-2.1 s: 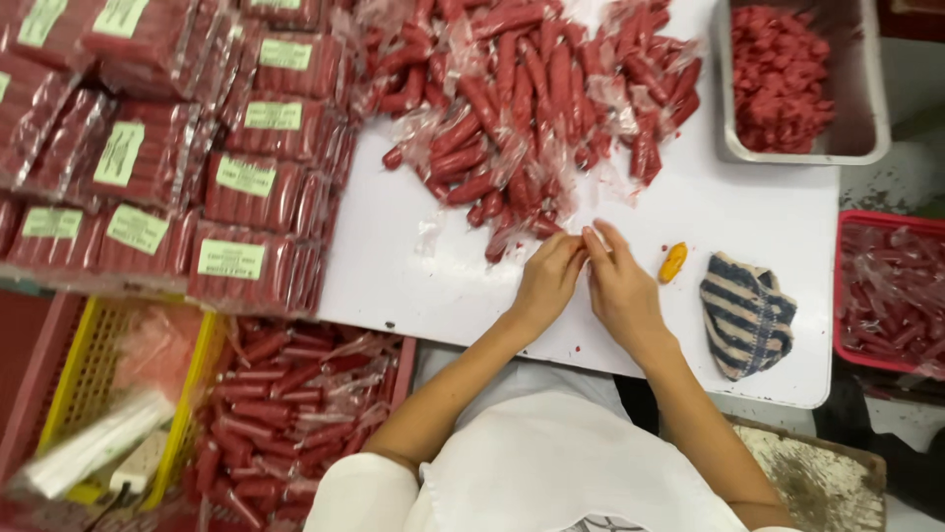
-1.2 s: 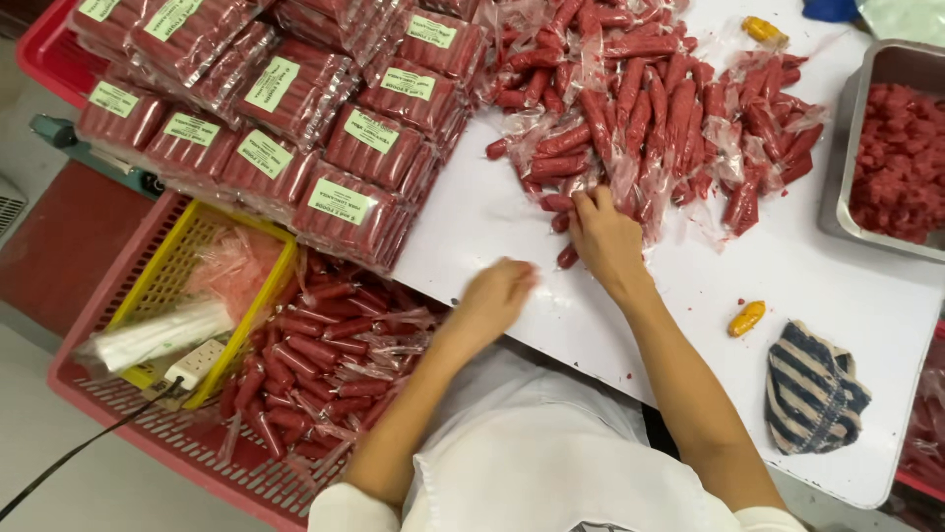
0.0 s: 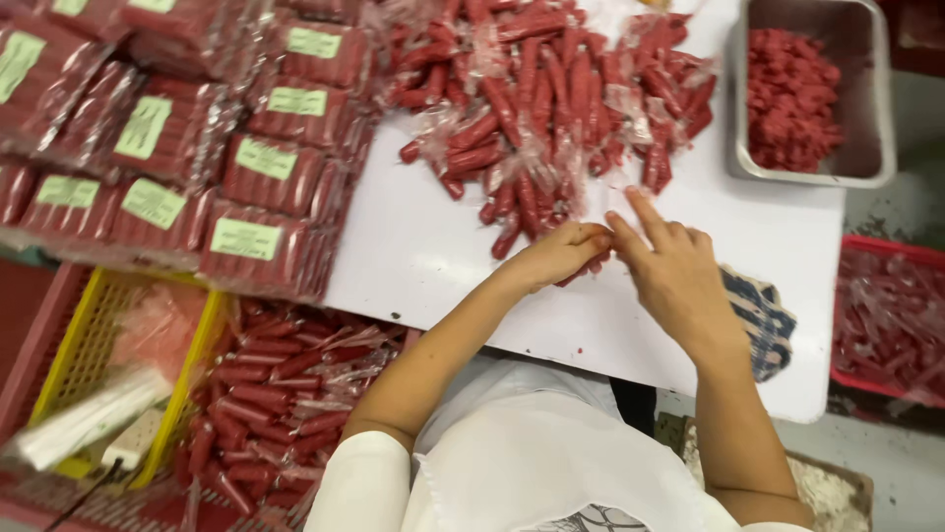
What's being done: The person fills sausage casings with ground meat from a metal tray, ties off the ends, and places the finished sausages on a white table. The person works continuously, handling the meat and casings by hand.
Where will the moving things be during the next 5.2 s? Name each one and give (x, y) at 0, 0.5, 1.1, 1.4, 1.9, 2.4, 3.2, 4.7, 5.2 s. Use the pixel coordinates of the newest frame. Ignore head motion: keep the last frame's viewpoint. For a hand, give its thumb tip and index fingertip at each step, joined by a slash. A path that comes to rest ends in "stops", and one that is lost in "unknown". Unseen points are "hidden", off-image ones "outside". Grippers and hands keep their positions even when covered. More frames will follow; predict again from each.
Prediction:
red sausage in clear casing: (586, 263) (553, 259) (504, 254) (630, 260) (651, 330) (577, 307) (596, 307) hidden hidden
red sausage in clear casing: hidden hidden hidden hidden hidden hidden hidden (555, 172) (627, 340)
left hand: (607, 238)/(616, 253) (671, 239)/(661, 251) (523, 214)/(505, 245) (644, 248)/(644, 266) (644, 321)/(647, 307) (584, 285)/(587, 278) (596, 279)/(596, 280) (492, 255)/(497, 211) (669, 304)/(674, 323)
right hand: (626, 256)/(613, 217) (674, 253)/(678, 259) (857, 142)/(828, 160) (864, 134)/(877, 101) (677, 303)/(669, 294) (596, 289)/(590, 289) (604, 284)/(599, 279) (551, 211)/(548, 201) (695, 252)/(687, 255)

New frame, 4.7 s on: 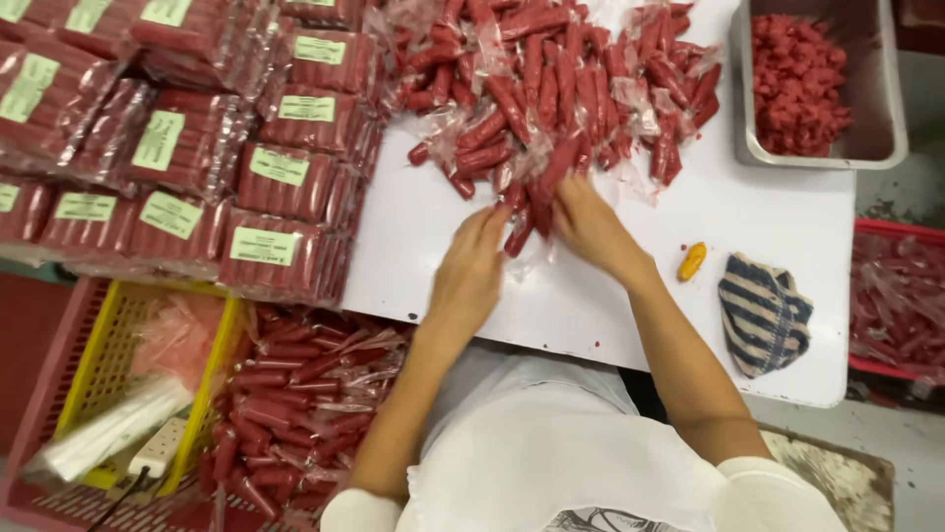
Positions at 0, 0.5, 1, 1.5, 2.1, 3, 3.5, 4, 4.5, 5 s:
red sausage in clear casing: (558, 167) (638, 331) (619, 251) (704, 260) (558, 285) (595, 290) (617, 279) (611, 292) (612, 273) (645, 275)
left hand: (499, 251)/(503, 207) (679, 294)/(685, 313) (646, 219)/(659, 223) (752, 221)/(750, 242) (576, 253)/(589, 266) (613, 277)/(611, 269) (629, 267)/(630, 264) (621, 264)/(626, 267) (624, 277)/(629, 274) (640, 276)/(645, 272)
right hand: (555, 206)/(552, 196) (704, 241)/(695, 244) (664, 238)/(643, 191) (748, 227)/(742, 228) (800, 129)/(777, 77) (630, 286)/(633, 287) (631, 277)/(630, 259) (627, 266)/(625, 251) (614, 264)/(614, 256) (667, 250)/(666, 248)

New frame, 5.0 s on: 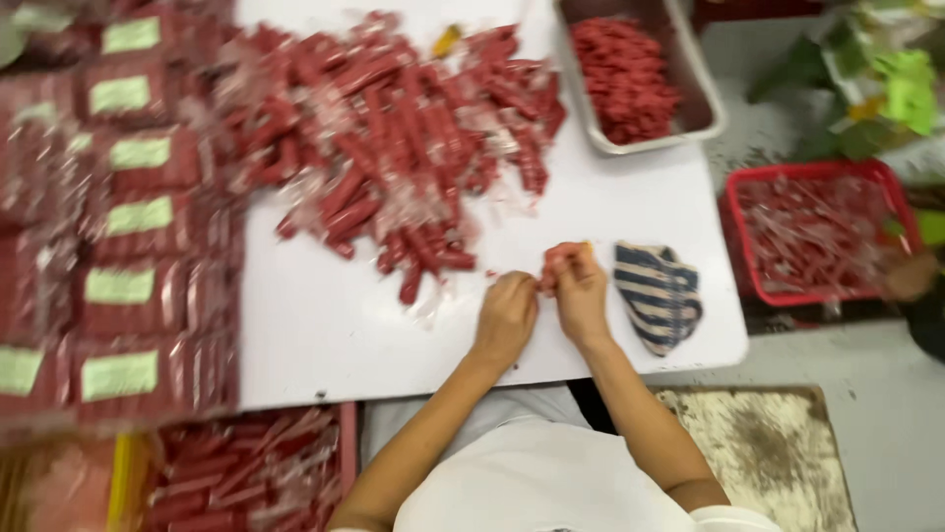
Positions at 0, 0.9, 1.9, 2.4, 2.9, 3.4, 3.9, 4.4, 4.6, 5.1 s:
red sausage in clear casing: hidden (470, 249) (511, 288) (534, 311) (453, 289) (534, 259) (507, 282) (549, 272) (535, 295) (458, 298)
left hand: (534, 289)/(539, 285) (484, 251)/(477, 224) (480, 238)/(481, 248) (563, 264)/(555, 281) (453, 276)/(469, 283) (545, 248)/(550, 260) (512, 275)/(523, 283) (546, 276)/(546, 271) (530, 312)/(532, 299) (425, 317)/(424, 305)
right hand: (557, 257)/(554, 255) (495, 243)/(504, 241) (489, 242)/(501, 244) (597, 227)/(604, 226) (619, 141)/(591, 105) (556, 247)/(539, 236) (542, 230)/(544, 222) (565, 285)/(560, 269) (561, 319)/(554, 308) (458, 321)/(468, 322)

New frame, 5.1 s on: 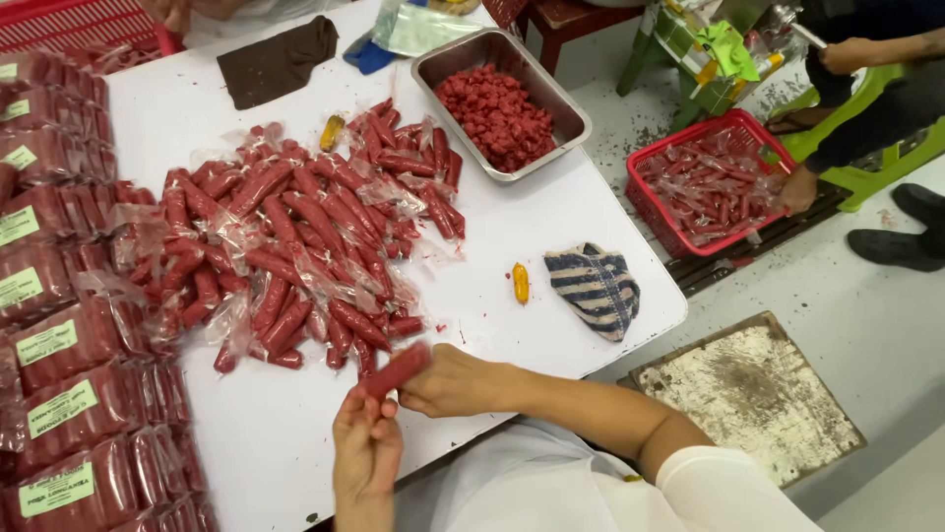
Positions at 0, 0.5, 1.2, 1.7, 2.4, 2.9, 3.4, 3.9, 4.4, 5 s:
red sausage in clear casing: (396, 371) (468, 298) (445, 359) (455, 348) (458, 340) (448, 347) (442, 335) hidden hidden hidden
red sausage in clear casing: hidden hidden hidden hidden hidden hidden hidden (423, 260) (416, 285) (360, 341)
left hand: (372, 402)/(368, 390) (453, 328)/(446, 319) (445, 339)/(442, 333) (442, 344)/(441, 349) (446, 342)/(449, 341) (452, 342)/(444, 347) (442, 327)/(447, 324) (305, 484)/(309, 460) (408, 270)/(409, 255) (364, 336)/(373, 332)
right hand: (401, 394)/(411, 390) (474, 343)/(473, 338) (449, 322)/(435, 323) (454, 341)/(446, 338) (464, 329)/(458, 326) (451, 323)/(444, 326) (450, 245)/(446, 253) (409, 240)/(415, 245) (414, 225)/(408, 229) (352, 325)/(332, 316)

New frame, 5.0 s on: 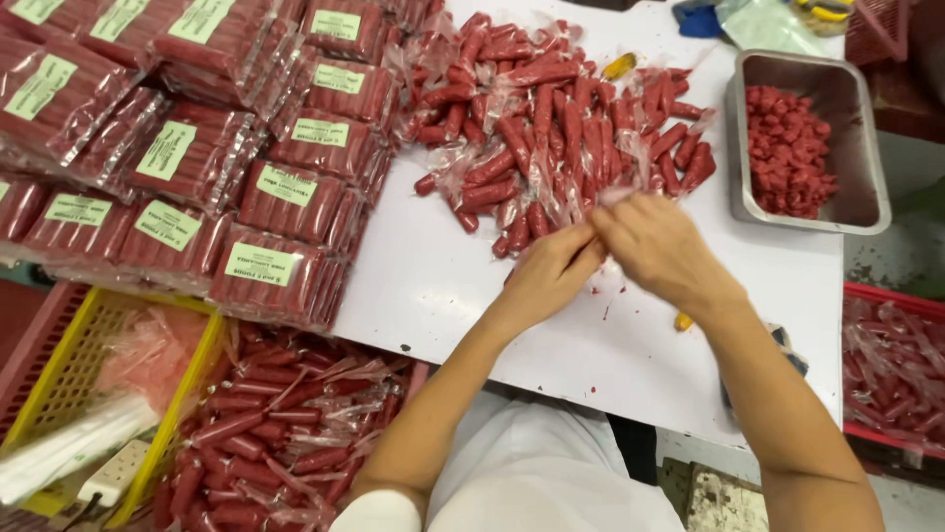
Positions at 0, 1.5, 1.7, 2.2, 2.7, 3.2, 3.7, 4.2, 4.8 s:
red sausage in clear casing: (594, 248) (561, 309) (584, 288) (583, 301) (613, 303) (578, 329) (607, 320) (596, 334) (600, 311)
left hand: (603, 246)/(606, 249) (570, 289)/(578, 275) (590, 253)/(589, 248) (593, 277)/(596, 271) (608, 294)/(609, 294) (584, 293)/(584, 297) (608, 304)/(612, 302) (619, 308)/(625, 302) (614, 311)/(603, 310)
right hand: (603, 231)/(587, 211) (596, 288)/(586, 288) (606, 271)/(585, 269) (605, 293)/(603, 269) (613, 306)/(614, 296) (597, 299)/(590, 292) (606, 311)/(604, 301) (616, 302)/(614, 299) (617, 292)/(608, 299)

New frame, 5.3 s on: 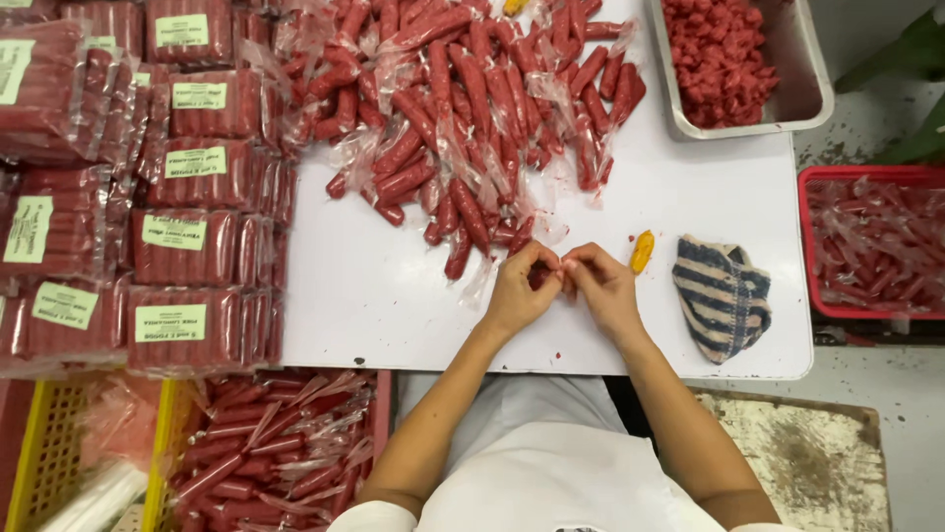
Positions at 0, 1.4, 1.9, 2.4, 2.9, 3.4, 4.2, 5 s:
red sausage in clear casing: hidden (570, 289) (498, 287) (635, 238) (493, 292) (525, 259) (586, 262) (615, 262)
left hand: (560, 273)/(555, 268) (596, 243)/(605, 264) (523, 221)/(539, 225) (675, 202)/(663, 217) (516, 253)/(513, 275) (536, 253)/(550, 249) (593, 255)/(605, 262) (619, 257)/(621, 259)
right hand: (569, 262)/(564, 261) (634, 181)/(604, 177) (531, 233)/(531, 210) (676, 200)/(697, 198) (666, 106)/(681, 100) (574, 181)/(559, 171) (667, 207)/(650, 182) (679, 275)/(668, 268)

